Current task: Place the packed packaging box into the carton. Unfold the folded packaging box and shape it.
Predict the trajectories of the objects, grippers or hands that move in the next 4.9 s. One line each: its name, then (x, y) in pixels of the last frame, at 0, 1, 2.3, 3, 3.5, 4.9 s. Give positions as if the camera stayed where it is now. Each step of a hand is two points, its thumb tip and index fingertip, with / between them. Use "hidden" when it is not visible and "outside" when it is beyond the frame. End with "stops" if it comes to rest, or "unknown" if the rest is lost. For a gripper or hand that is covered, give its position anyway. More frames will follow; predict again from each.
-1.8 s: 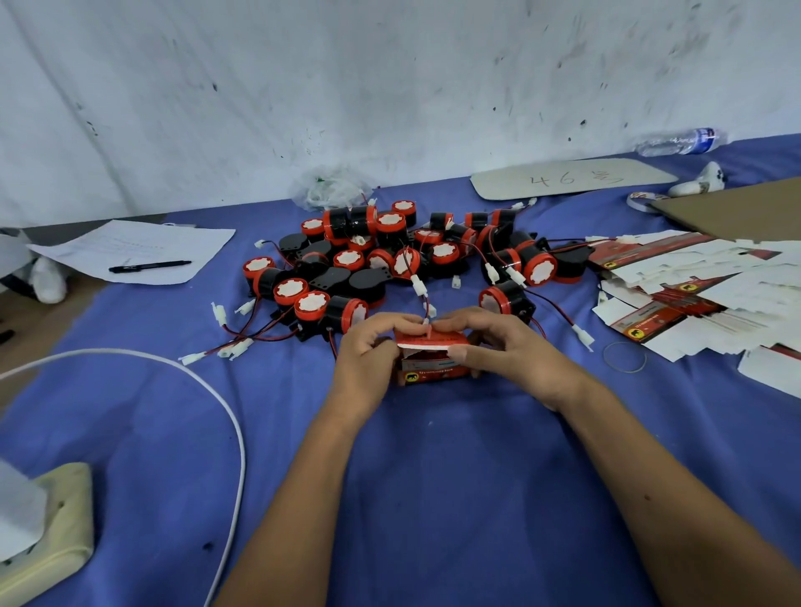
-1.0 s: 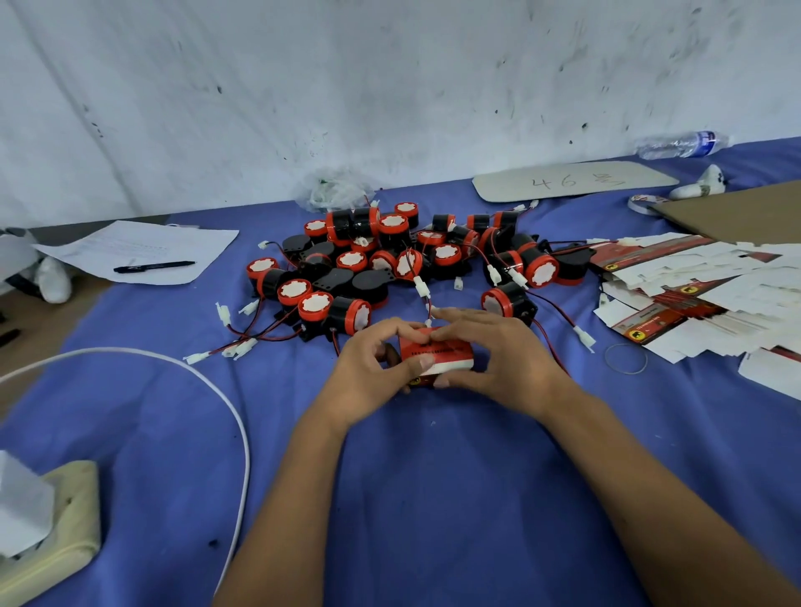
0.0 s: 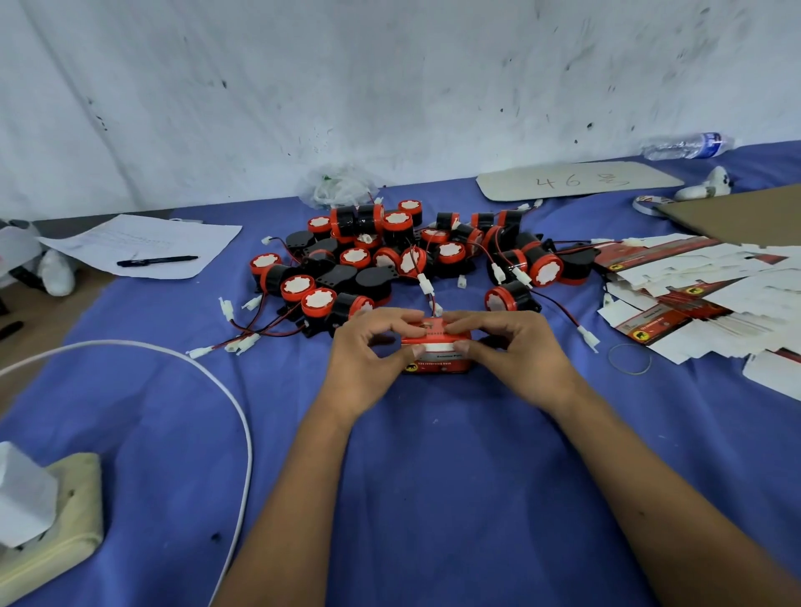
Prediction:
red and white packaging box: (436, 349) (439, 353) outside hidden hidden hidden
red and white packaging box: (656, 254) (656, 254) (656, 254) (652, 251) (654, 214) (444, 335)
left hand: (419, 349)/(418, 335) (430, 357)/(437, 344) outside (612, 269)/(600, 264) (590, 219)/(597, 235) (466, 376)/(415, 258)
right hand: (459, 347)/(449, 332) (451, 354)/(459, 354) outside (640, 293)/(652, 278) (793, 148)/(770, 188) (445, 298)/(417, 318)

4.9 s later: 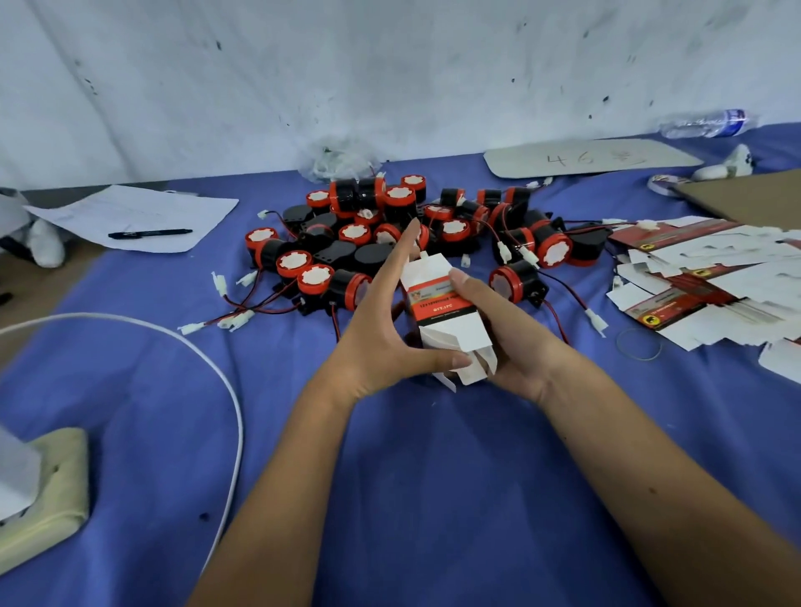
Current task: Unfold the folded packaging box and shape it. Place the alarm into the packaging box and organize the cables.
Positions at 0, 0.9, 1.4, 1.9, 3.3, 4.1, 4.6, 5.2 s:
red and white packaging box: (446, 315) (405, 291) (413, 295) (469, 295) (436, 303) (441, 303) (437, 286) (414, 308)
left hand: (468, 358)/(417, 232) (401, 269)/(398, 249) (406, 266)/(403, 244) (466, 316)/(458, 253) (447, 340)/(427, 259) (451, 332)/(433, 259) (420, 312)/(417, 260) (384, 315)/(389, 282)
right hand: (447, 275)/(418, 297) (425, 320)/(419, 274) (416, 306)/(422, 278) (461, 277)/(458, 273) (440, 305)/(443, 267) (443, 307)/(447, 281) (441, 331)/(429, 301) (473, 318)/(494, 277)

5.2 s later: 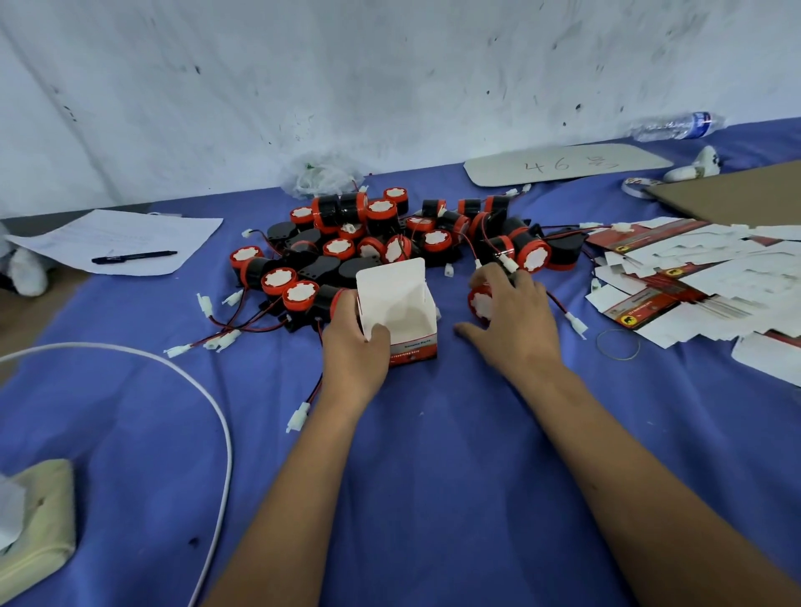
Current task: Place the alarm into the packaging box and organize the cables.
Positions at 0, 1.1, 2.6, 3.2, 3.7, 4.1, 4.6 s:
red and white packaging box: (399, 319) (404, 301) (429, 332) (412, 293) (427, 309) stops
red and black wired alarm: (488, 300) (408, 325) (420, 319) hidden hidden hidden hidden
left hand: (370, 328)/(373, 295) (401, 320)/(401, 293) (425, 316)/(408, 298) (420, 321)/(414, 300) (423, 328)/(414, 300) (421, 320)/(412, 301) (426, 328)/(414, 304)
right hand: (457, 327)/(476, 286) (433, 312)/(420, 313) (450, 265)/(444, 259) (425, 305)/(423, 293) (415, 308)/(407, 309) (386, 289)/(411, 312) (414, 307)/(401, 311)

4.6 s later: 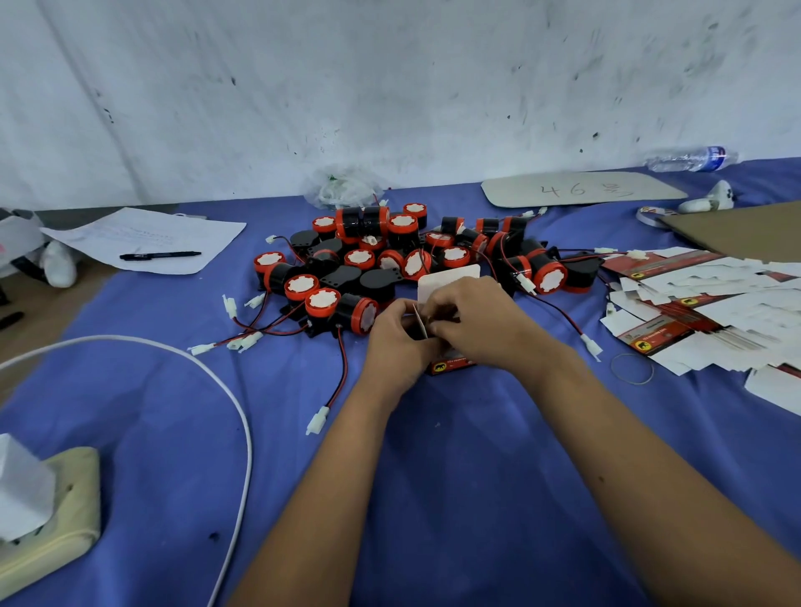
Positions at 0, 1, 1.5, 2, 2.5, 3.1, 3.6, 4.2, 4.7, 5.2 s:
red and white packaging box: (447, 325) (448, 330) (453, 333) (461, 338) (454, 335) (456, 331) (446, 353) (441, 361) (439, 357) (427, 353)
left hand: (444, 342)/(433, 318) (446, 359)/(439, 323) (427, 312)/(446, 309) (446, 327)/(449, 303) (434, 326)/(439, 297) (432, 327)/(445, 301) (434, 339)/(455, 333) (442, 381)/(436, 350) (436, 390)/(430, 347) (438, 381)/(431, 322)
right hand: (435, 321)/(422, 324) (440, 327)/(434, 339) (465, 327)/(446, 329) (543, 283)/(531, 276) (486, 302)/(476, 293) (469, 317)/(465, 302) (452, 358)/(453, 335) (445, 373)/(448, 340) (441, 384)/(438, 344) (444, 351)/(419, 332)

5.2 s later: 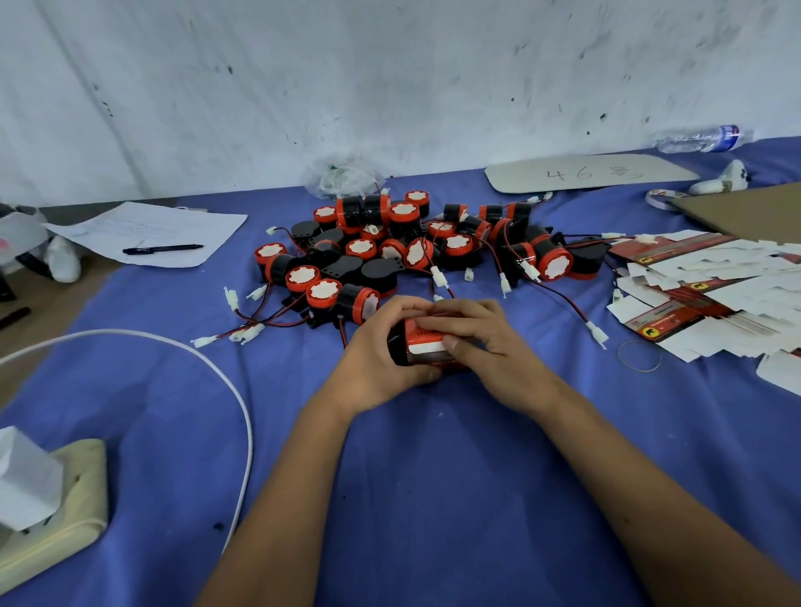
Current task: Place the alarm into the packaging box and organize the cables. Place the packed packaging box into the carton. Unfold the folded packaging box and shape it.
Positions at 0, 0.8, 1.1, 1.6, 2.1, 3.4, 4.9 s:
red and white packaging box: (429, 342) (439, 343) (438, 342) (435, 342) (432, 344) outside hidden
red and white packaging box: (671, 248) (671, 248) (671, 248) (671, 248) (671, 248) (671, 248) (645, 249)
left hand: (440, 370)/(433, 311) (430, 356)/(429, 339) (437, 355)/(439, 338) (427, 353)/(427, 341) (427, 353)/(421, 352) outside (634, 254)/(632, 245)
right hand: (447, 340)/(420, 321) (464, 342)/(462, 334) (461, 348)/(461, 337) (454, 354)/(451, 341) (436, 358)/(428, 328) outside (694, 251)/(683, 248)

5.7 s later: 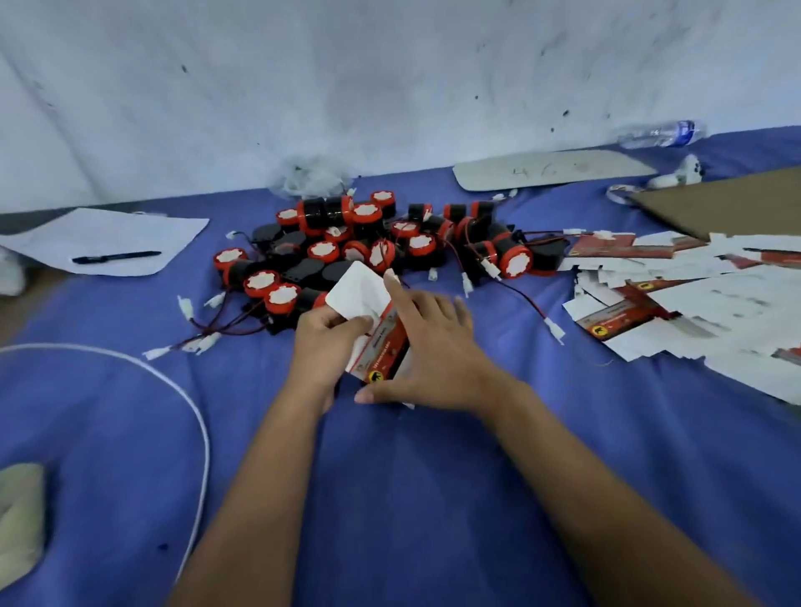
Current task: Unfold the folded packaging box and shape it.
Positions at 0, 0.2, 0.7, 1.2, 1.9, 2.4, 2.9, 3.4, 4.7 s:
red and white packaging box: (373, 325) (377, 328) (417, 300) (380, 296) (411, 324) (395, 314) (378, 311) (423, 304) (416, 286)
left hand: (366, 323)/(374, 313) (364, 323)/(369, 317) (428, 371)/(369, 252) (407, 317)/(358, 248) (416, 350)/(405, 277) (383, 304)/(382, 270) (371, 294)/(368, 257) (400, 295)/(419, 268) (399, 291)/(417, 252)
right hand: (357, 389)/(392, 274) (370, 388)/(399, 272) (427, 292)/(400, 302) (415, 288)/(408, 272) (433, 288)/(416, 267) (394, 330)/(394, 261) (372, 371)/(394, 259) (407, 312)/(431, 250) (402, 303)/(435, 321)

